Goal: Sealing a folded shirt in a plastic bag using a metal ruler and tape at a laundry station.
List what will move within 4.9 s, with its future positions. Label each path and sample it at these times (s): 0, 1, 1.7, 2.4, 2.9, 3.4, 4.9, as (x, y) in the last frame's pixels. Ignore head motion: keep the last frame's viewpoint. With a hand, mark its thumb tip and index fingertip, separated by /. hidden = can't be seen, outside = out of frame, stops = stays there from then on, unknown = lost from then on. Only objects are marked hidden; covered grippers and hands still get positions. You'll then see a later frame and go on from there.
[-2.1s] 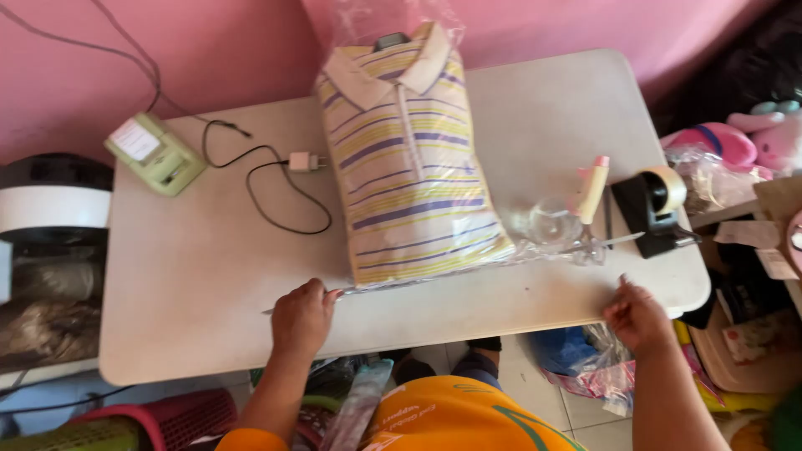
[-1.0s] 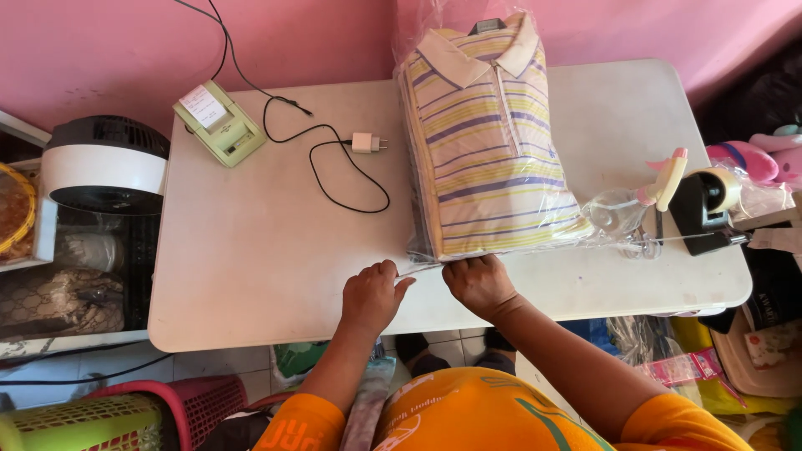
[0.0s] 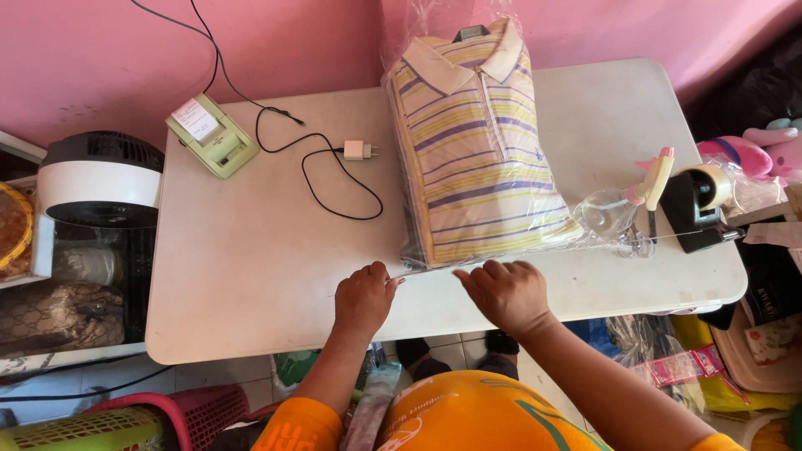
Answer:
long metal ruler: (526, 256) (525, 252) (535, 251) (502, 164) (471, 85) (436, 196) (461, 183)
left hand: (394, 280)/(381, 280) (396, 284)/(394, 273) (384, 277)/(385, 272) (360, 256)/(363, 252) (532, 233)/(515, 194) (632, 191)/(627, 196) (583, 231)/(578, 237)
right hand: (458, 275)/(482, 287) (647, 251)/(630, 232) (713, 243)/(703, 237) unknown

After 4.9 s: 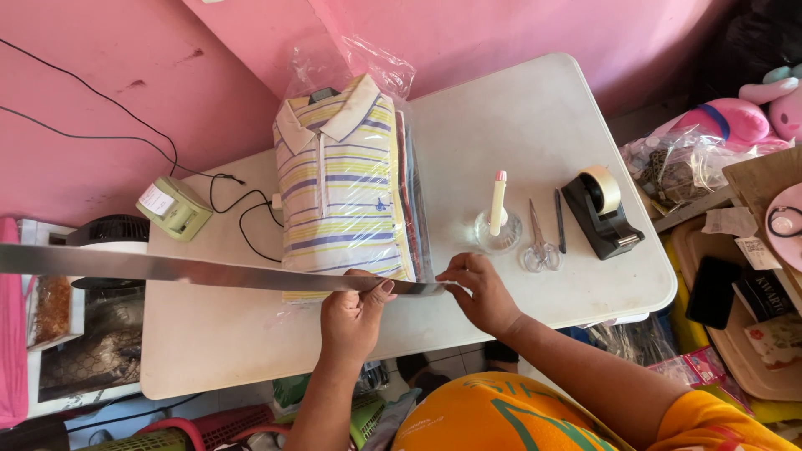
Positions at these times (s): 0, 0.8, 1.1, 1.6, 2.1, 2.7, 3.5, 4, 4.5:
long metal ruler: (219, 274) (213, 276) (211, 245) (215, 302) (217, 273) (225, 254) (263, 265) (262, 268) (258, 273)
left hand: (388, 284)/(385, 290) (394, 291)/(368, 257) (398, 287)/(380, 289) (392, 272)/(390, 266) (400, 290)/(385, 256) (404, 279)/(380, 267) (381, 283)/(357, 266) (374, 284)/(350, 264) (377, 283)/(350, 266)
right hand: (445, 286)/(440, 278) (437, 298)/(428, 277) (439, 291)/(426, 283) (428, 296)/(426, 273) (428, 296)/(427, 273) (510, 297)/(511, 268) (623, 220)/(619, 224) (645, 247)/(638, 260) (609, 260)/(605, 274)

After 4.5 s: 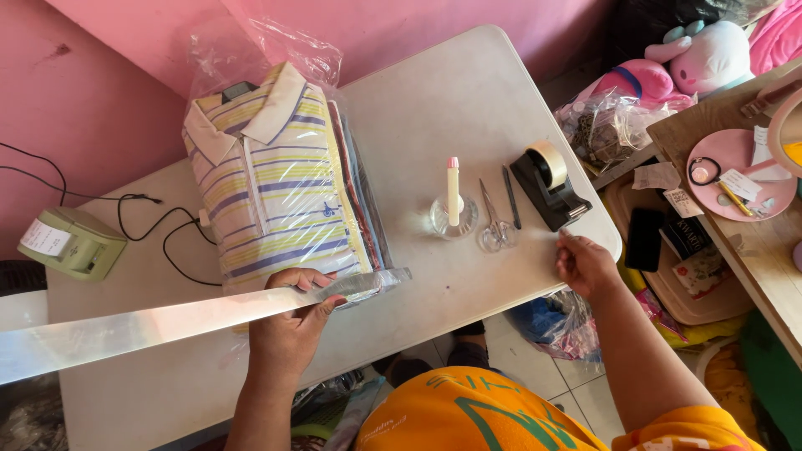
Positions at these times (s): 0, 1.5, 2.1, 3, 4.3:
long metal ruler: (194, 318) (171, 321) (202, 312) (209, 303) (214, 293)
right hand: (567, 230)/(565, 245) (387, 303)/(390, 268) (541, 234)/(554, 221) (581, 191)/(575, 189) (597, 228)/(595, 241)

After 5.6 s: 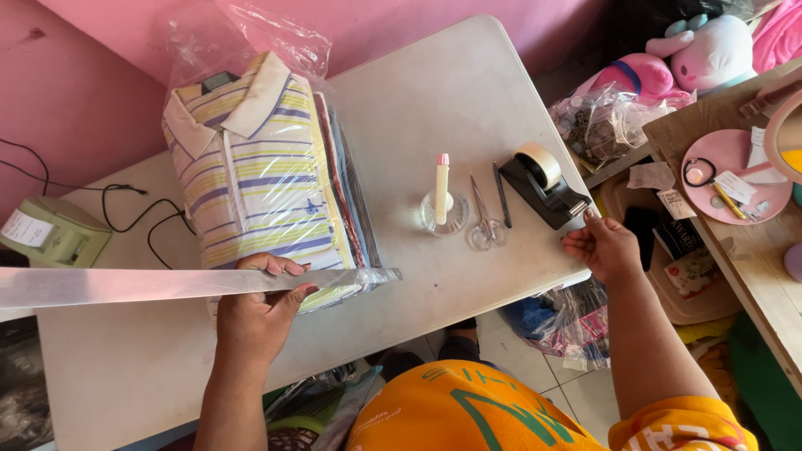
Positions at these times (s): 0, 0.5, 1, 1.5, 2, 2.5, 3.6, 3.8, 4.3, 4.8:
folded striped shirt stack in clear plastic bag: (259, 179) (259, 179) (259, 179) (259, 179) (259, 179) (259, 179) (259, 179) (259, 179) (259, 198) (291, 188)
long metal ruler: (188, 283) (148, 288) (119, 282) (109, 282) (111, 285) (124, 285) (92, 244) (68, 217) (188, 110) (211, 251)
left hand: (315, 282)/(277, 279) (318, 285)/(281, 281) (320, 288)/(290, 276) (322, 285)/(297, 274) (320, 284)/(295, 271) (316, 280)/(287, 271) (322, 285)/(293, 260) (314, 284)/(287, 226) (242, 338)/(184, 262) (246, 343)/(219, 300)
right hand: (592, 209)/(591, 230) (455, 289)/(470, 291) (364, 297)/(386, 273) (377, 284)/(379, 271) (373, 265)/(375, 250) (377, 231)/(376, 228) (382, 296)/(376, 266) (337, 293)/(344, 250) (259, 240)/(252, 205) (237, 224)/(208, 211)

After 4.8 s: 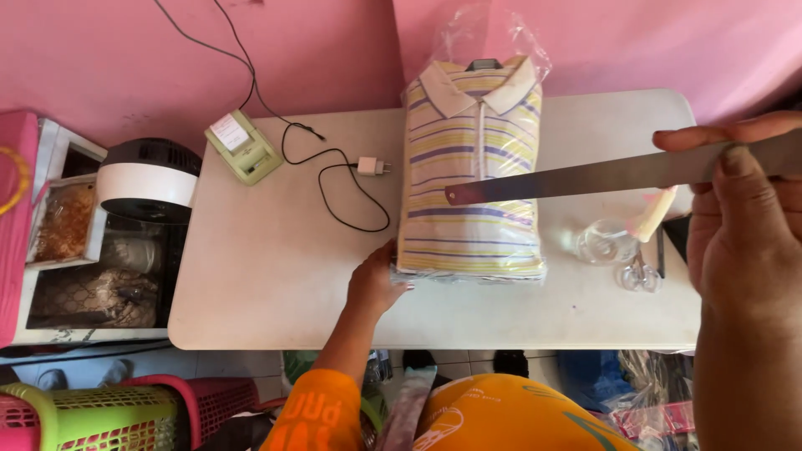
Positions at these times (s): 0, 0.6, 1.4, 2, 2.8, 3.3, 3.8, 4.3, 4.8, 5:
long metal ruler: (652, 170) (569, 219) (561, 226) (565, 226) (581, 239) (578, 196) (576, 244) (579, 220) (574, 222) (563, 236)
left hand: (406, 289)/(401, 242) (407, 286)/(405, 246) (411, 313)/(418, 303) (397, 295)/(388, 284) (420, 300)/(423, 285) (423, 294)/(424, 286) (432, 297)/(421, 278) (421, 296)/(417, 289) (421, 301)/(415, 281) (418, 304)/(409, 289)
right hand: (738, 151)/(739, 132) (577, 219)/(577, 203) (422, 268)/(422, 278) (425, 291)/(420, 291) (415, 300)/(440, 275) (418, 276)/(429, 264) (442, 264)/(437, 256) (446, 283)/(438, 285) (432, 282)/(437, 261) (431, 278)/(432, 265)

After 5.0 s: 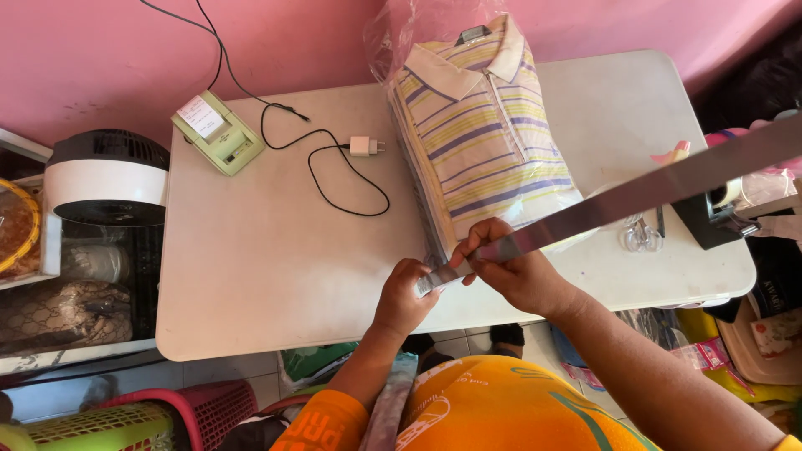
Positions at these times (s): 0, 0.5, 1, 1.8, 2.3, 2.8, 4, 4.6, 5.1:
folded striped shirt stack in clear plastic bag: (481, 143) (481, 140) (481, 143) (478, 138) (479, 140) (477, 142) (498, 146) (522, 132) (531, 126)
long metal ruler: (614, 204) (600, 172) (609, 191) (624, 221) (632, 190) (633, 173) (771, 139) (710, 134) (702, 132)
left hand: (437, 290)/(428, 275) (437, 296)/(418, 280) (432, 289)/(437, 281) (442, 277)/(438, 261) (439, 278)/(439, 268) (438, 276)/(434, 262) (528, 261)/(518, 261) (586, 245)/(587, 235) (592, 243)/(579, 238)
right hand: (471, 260)/(470, 246) (466, 260)/(457, 252) (461, 273)/(475, 261) (469, 262)/(475, 242) (468, 250)/(499, 264) (485, 228)/(495, 241) (622, 212)/(625, 233) (672, 211)/(679, 197) (721, 219)/(718, 228)

